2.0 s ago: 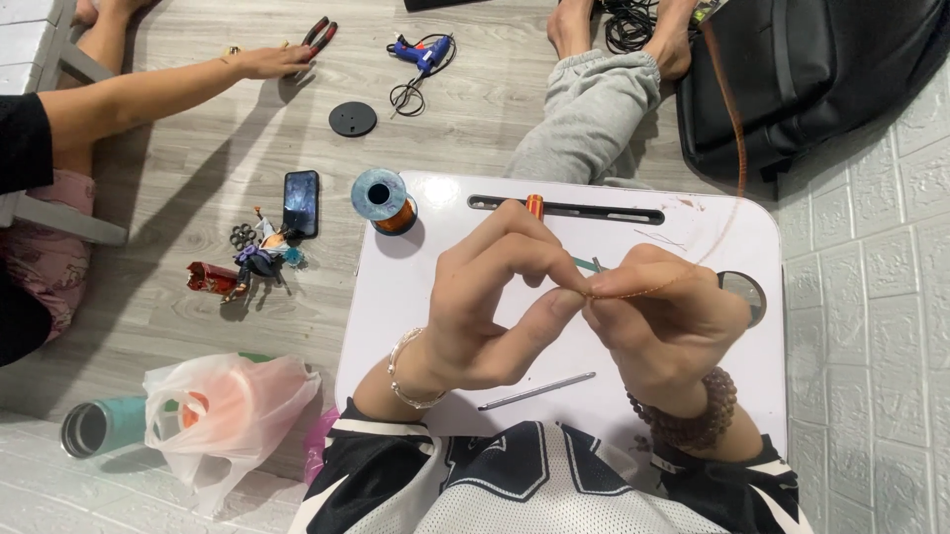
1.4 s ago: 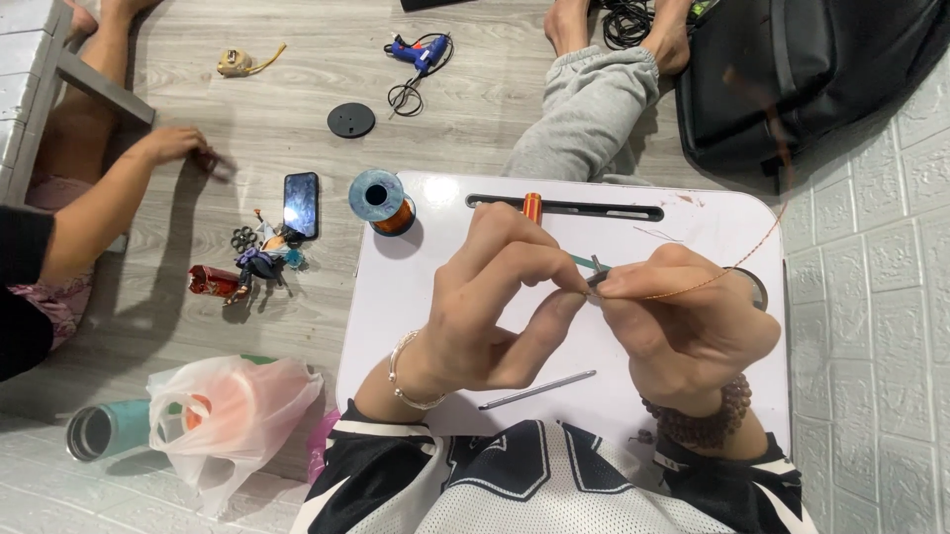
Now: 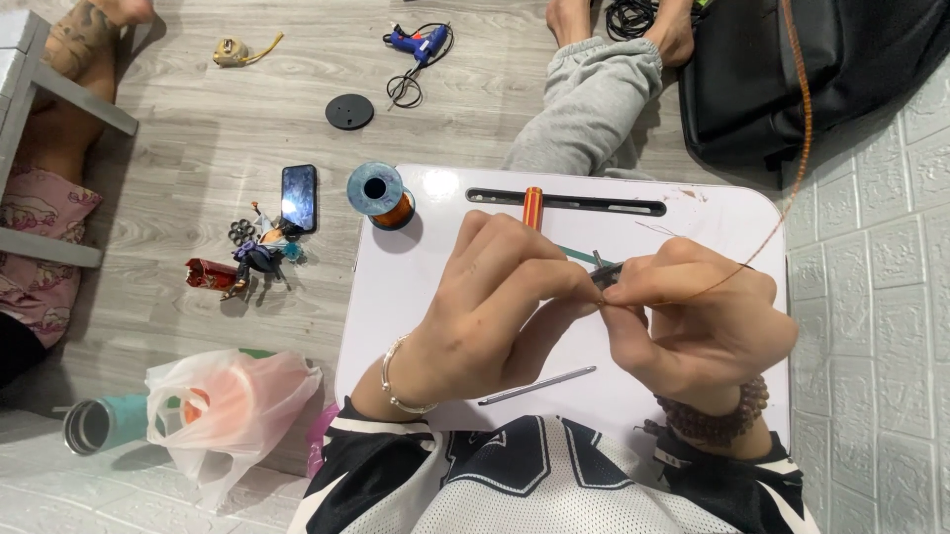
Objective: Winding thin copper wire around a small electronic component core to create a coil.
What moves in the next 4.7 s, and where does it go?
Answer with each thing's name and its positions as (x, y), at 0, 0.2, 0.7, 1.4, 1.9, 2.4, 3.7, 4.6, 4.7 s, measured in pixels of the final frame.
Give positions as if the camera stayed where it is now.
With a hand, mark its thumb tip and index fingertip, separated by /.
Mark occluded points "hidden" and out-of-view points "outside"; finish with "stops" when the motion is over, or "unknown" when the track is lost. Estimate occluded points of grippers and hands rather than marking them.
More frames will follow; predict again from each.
thin twisted copper wire: (791, 200) (799, 205) (836, 224) (797, 201) (771, 238) (835, 219) (780, 214) (675, 229) (669, 233)
left hand: (595, 296)/(588, 291) (600, 307)/(592, 303) (595, 319)/(590, 312) (599, 320)/(594, 304) (585, 315)/(583, 298) (607, 325)/(596, 316) (602, 351)/(597, 335) (582, 327)/(581, 304) (576, 321)/(575, 300)
right hand: (605, 309)/(622, 287) (611, 322)/(624, 299) (610, 326)/(621, 306) (620, 316)/(624, 297) (612, 318)/(623, 295) (619, 334)/(637, 318) (619, 352)/(631, 338) (600, 326)/(611, 300) (603, 312)/(612, 292)

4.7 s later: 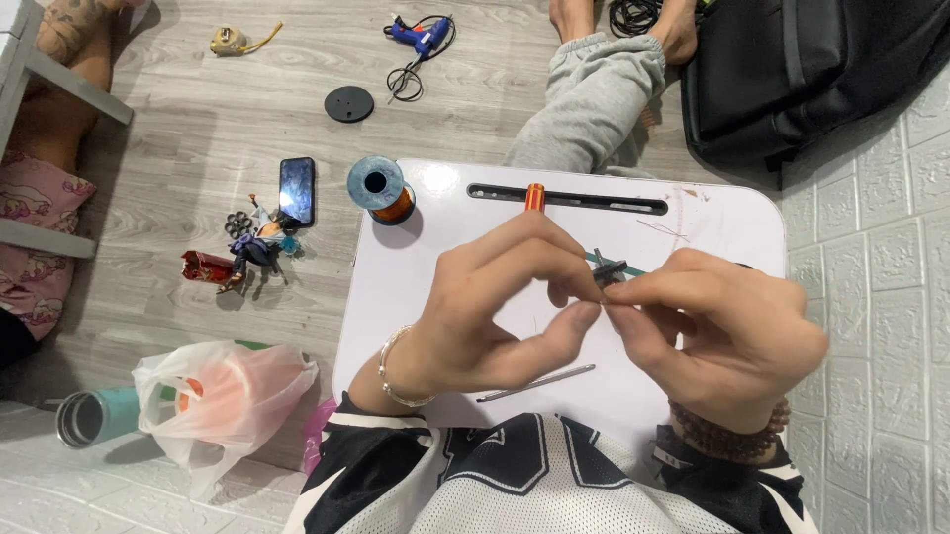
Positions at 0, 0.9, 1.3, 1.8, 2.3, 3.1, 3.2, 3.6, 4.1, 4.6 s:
thin twisted copper wire: (680, 230) (698, 235) (674, 251) (669, 229) (631, 231) (621, 216) (618, 216) (615, 216) (598, 220) (616, 218)
right hand: (609, 309)/(619, 289) (611, 288)/(632, 289) (606, 302)/(620, 298) (590, 301)/(609, 295) (588, 315)/(602, 314) (579, 300)/(588, 319) (581, 304)/(588, 319) (579, 300)/(581, 319) (581, 307)/(584, 317) (586, 307)/(591, 321)

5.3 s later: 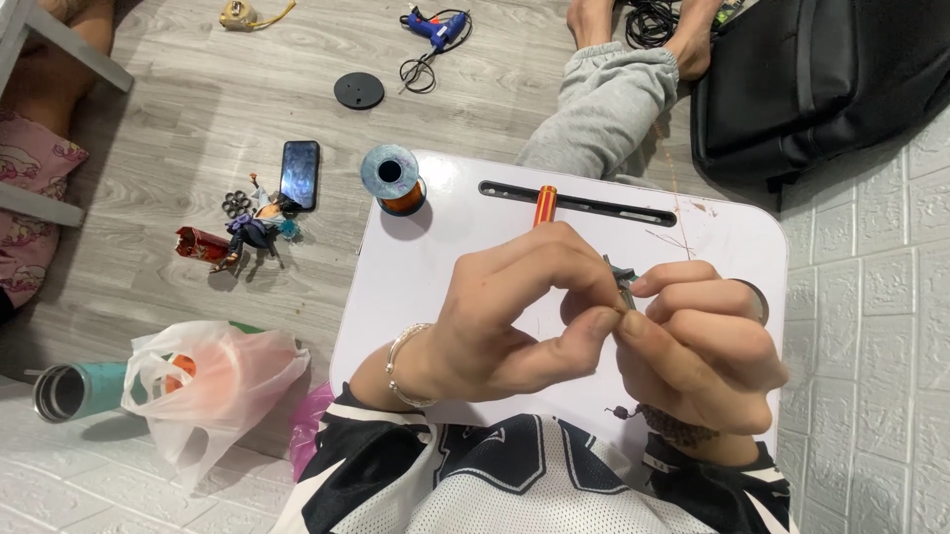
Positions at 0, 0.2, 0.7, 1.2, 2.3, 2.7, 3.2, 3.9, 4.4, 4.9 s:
thin twisted copper wire: (681, 223) (679, 213) (669, 217) (627, 306) (675, 234) (670, 233) (686, 225) (685, 225) (663, 242) (689, 231)
right hand: (611, 314)/(614, 332) (615, 313)/(619, 331) (619, 321)/(626, 338) (630, 321)/(646, 314) (623, 327)/(635, 323) (626, 329)/(640, 319) (629, 320)/(636, 336) (616, 330)/(630, 341) (619, 319)/(630, 336) (619, 327)/(630, 334)

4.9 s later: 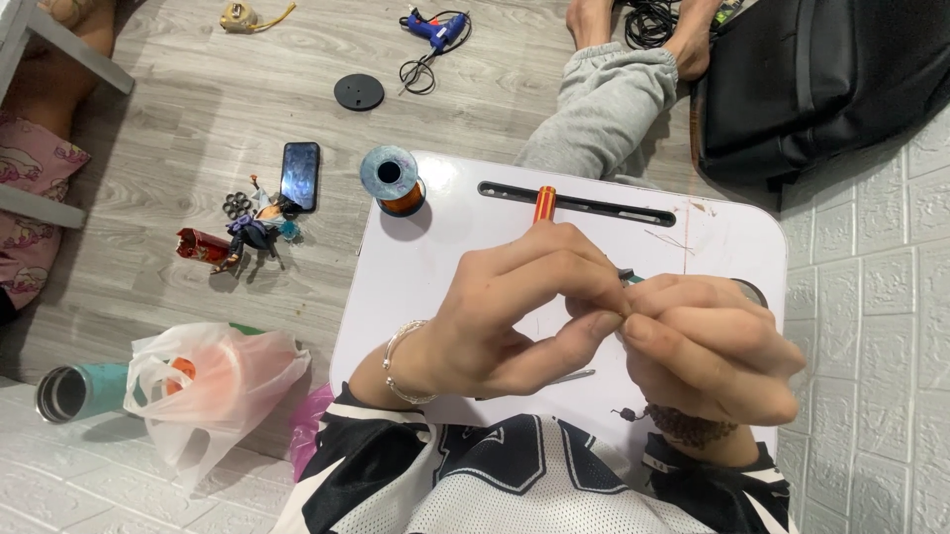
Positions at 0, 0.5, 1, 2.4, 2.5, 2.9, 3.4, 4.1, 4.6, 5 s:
thin twisted copper wire: (686, 230) (675, 245) (677, 243) (668, 243) (666, 243) (661, 233) (665, 200) (617, 301) (615, 285) (631, 286)
left hand: (607, 326)/(614, 316) (606, 347)/(612, 332) (605, 346)/(610, 333) (618, 352)/(625, 330) (620, 353)/(627, 331) (610, 339)/(617, 328) (618, 326)/(622, 311) (601, 308)/(603, 299) (601, 304)/(608, 290) (616, 289)/(634, 287)
right hand: (617, 326)/(628, 332) (632, 352)/(641, 355) (632, 368)/(636, 354) (643, 390)/(642, 356) (645, 398)/(643, 358) (628, 372)/(634, 345) (616, 326)/(628, 303) (619, 317)/(637, 290) (629, 300)/(631, 281) (641, 286)/(635, 287)

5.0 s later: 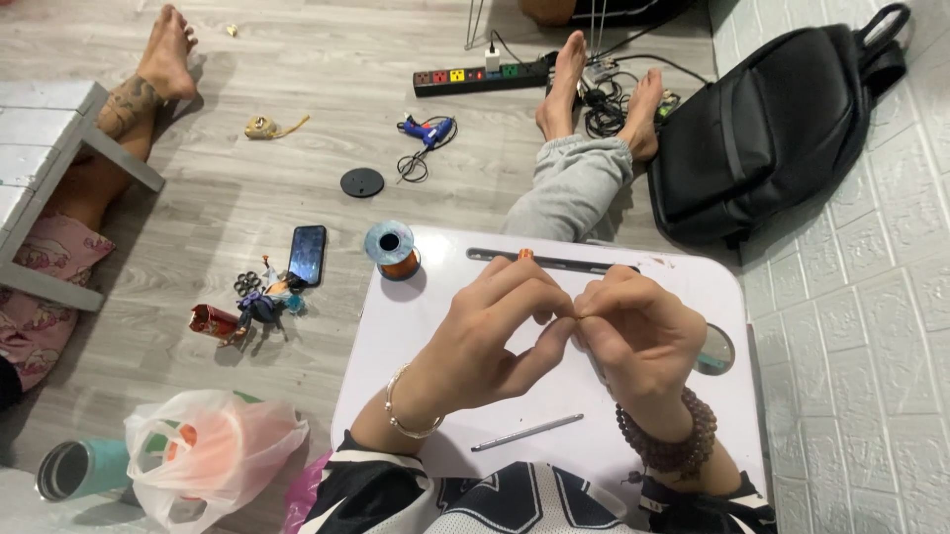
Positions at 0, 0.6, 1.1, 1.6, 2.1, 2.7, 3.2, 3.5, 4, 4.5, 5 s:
thin twisted copper wire: (576, 316) (593, 304) (577, 282) (574, 251) (604, 246) (538, 258) (546, 261) (527, 251) (527, 260) (518, 255) (508, 258)
left hand: (564, 317)/(576, 315) (587, 313)/(599, 288) (574, 303)/(585, 298) (555, 297)/(565, 299) (571, 311)/(580, 308) (550, 303)/(560, 305) (554, 322)/(560, 318) (554, 326)/(561, 320) (553, 329)/(560, 322) stops
right hand: (586, 318)/(580, 318) (597, 303)/(596, 300) (578, 313)/(574, 309) (578, 308)/(570, 304) (593, 307)/(588, 304) (575, 325)/(574, 316) (570, 335)/(563, 339) (569, 338)/(563, 344) (557, 340)/(556, 349) (553, 338)/(552, 346) (568, 345)/(559, 352)

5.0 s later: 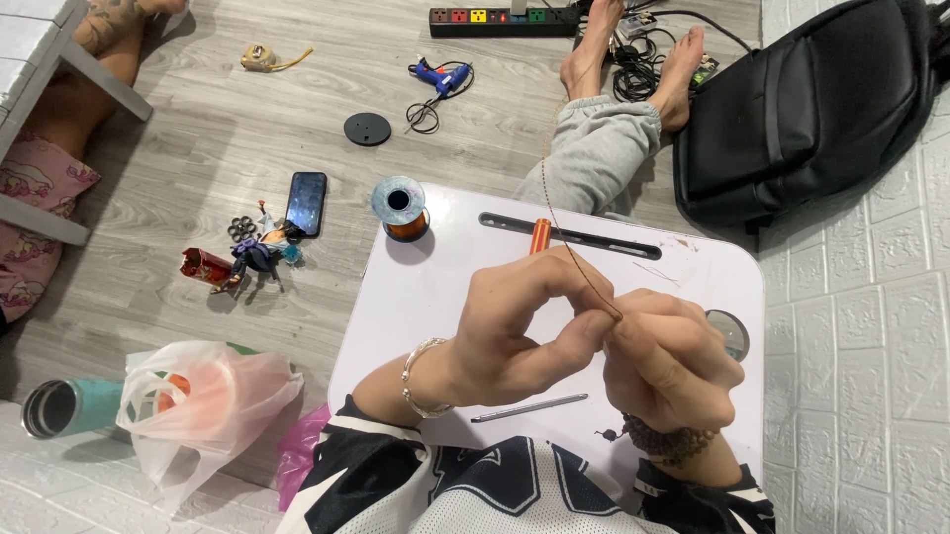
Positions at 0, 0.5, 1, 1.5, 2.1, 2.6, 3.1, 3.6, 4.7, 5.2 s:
thin twisted copper wire: (555, 223) (583, 247) (577, 264) (568, 228) (615, 261) (638, 330) (687, 237) (646, 257) (667, 236) (621, 251)
left hand: (602, 314)/(609, 310) (598, 325)/(606, 323) (592, 333)/(599, 334) (599, 347)/(584, 333) (603, 339)/(605, 325) (613, 340)/(615, 320) (629, 341)/(645, 308) (618, 330)/(620, 315) (609, 348)/(612, 339) (602, 354)/(602, 345)
right hand: (610, 326)/(600, 334) (607, 333)/(598, 345) (616, 340)/(599, 355) (618, 363)/(617, 346) (617, 339)/(639, 316) (626, 333)/(644, 314) (655, 325)/(663, 314) (639, 336)/(655, 316) (616, 343)/(619, 356) (614, 347)/(618, 363)

